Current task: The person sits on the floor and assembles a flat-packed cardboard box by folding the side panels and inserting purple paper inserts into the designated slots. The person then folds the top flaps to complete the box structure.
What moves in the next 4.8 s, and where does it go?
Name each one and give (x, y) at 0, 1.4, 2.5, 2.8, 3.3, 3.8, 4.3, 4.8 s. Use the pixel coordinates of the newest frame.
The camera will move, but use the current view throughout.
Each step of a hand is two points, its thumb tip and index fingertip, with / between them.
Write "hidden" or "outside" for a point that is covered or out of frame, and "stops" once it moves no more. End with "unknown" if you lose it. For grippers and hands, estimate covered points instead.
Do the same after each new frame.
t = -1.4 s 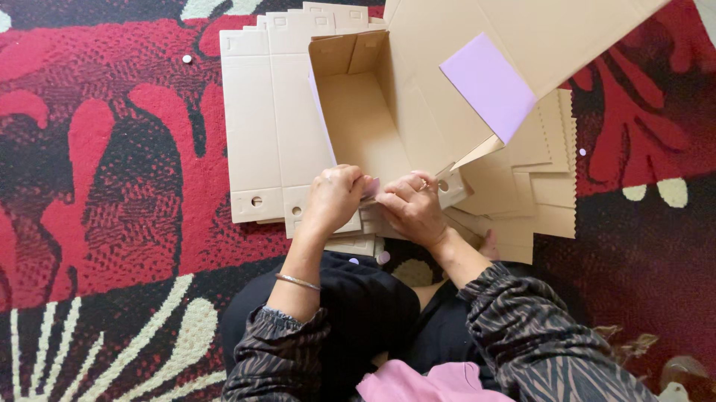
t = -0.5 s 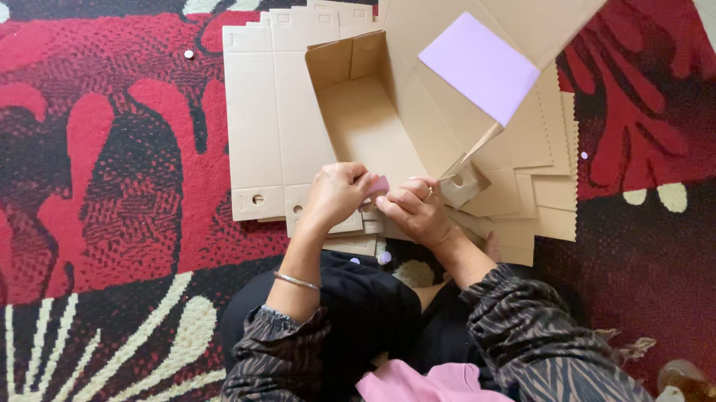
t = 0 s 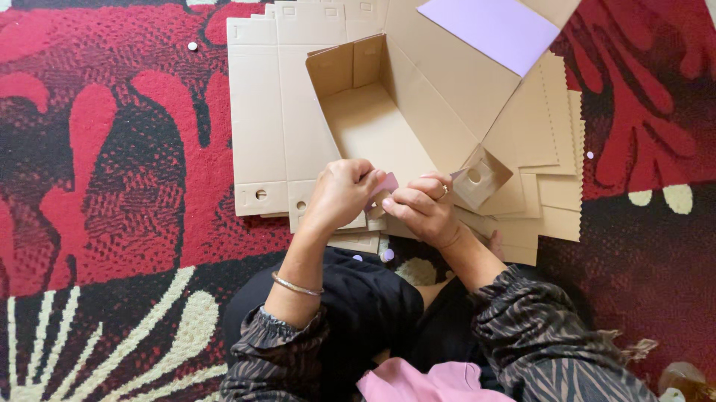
brown cardboard box with purple outer panels: (412, 112) (410, 114) (412, 122) (405, 124) (396, 122) (393, 118) (393, 110) (389, 108)
left hand: (381, 172)/(374, 180) (379, 181)/(370, 190) (364, 202)/(359, 206) (368, 193)/(360, 201) (370, 191)/(369, 198) (372, 189)/(371, 196) (375, 185)/(372, 191) (377, 179)/(381, 185)
right hand: (391, 205)/(386, 204) (385, 219)/(379, 218) (370, 233)/(367, 236) (373, 237)/(379, 237) (383, 227)/(377, 227) (378, 222)/(380, 226) (382, 220)/(378, 221) (375, 222)/(374, 223)

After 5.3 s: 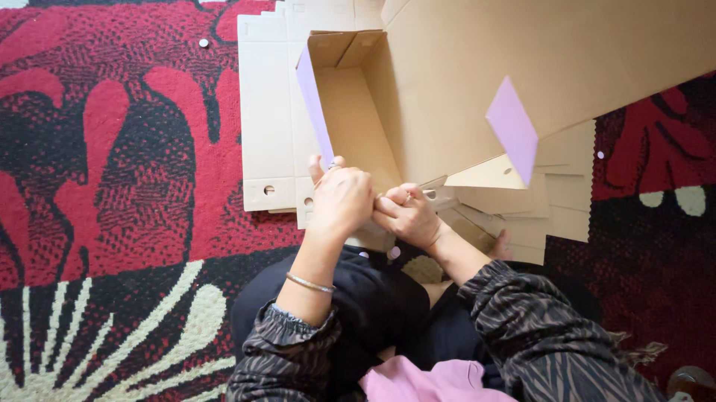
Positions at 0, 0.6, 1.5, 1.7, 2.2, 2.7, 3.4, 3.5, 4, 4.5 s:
brown cardboard box with purple outer panels: (408, 112) (395, 99) stops
left hand: (364, 191)/(361, 197) (355, 183)/(358, 185) (363, 179)/(370, 184) (366, 178)/(369, 185) (374, 176)/(373, 187) (374, 179)/(377, 185) (373, 174)/(374, 180) (372, 175)/(374, 179) stops
right hand: (379, 214)/(374, 213) (381, 206)/(377, 201) (386, 205)/(380, 201) (386, 204)/(382, 202) (382, 203)/(389, 206) (383, 201)/(397, 206) (384, 207)/(384, 202) stops

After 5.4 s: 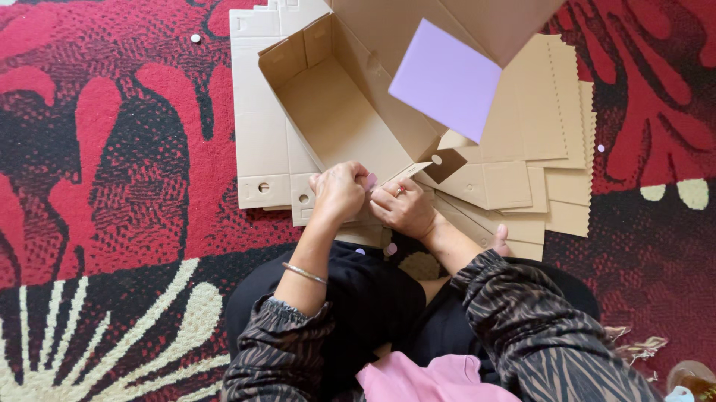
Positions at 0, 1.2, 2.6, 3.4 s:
brown cardboard box with purple outer panels: (378, 89) (347, 75) stops
left hand: (366, 177)/(365, 178) (355, 165)/(358, 164) (360, 168)/(363, 166) (369, 170)/(373, 166)
right hand: (378, 207)/(376, 204) (369, 180)/(378, 176) (369, 179)/(384, 169) (366, 177)/(386, 166)

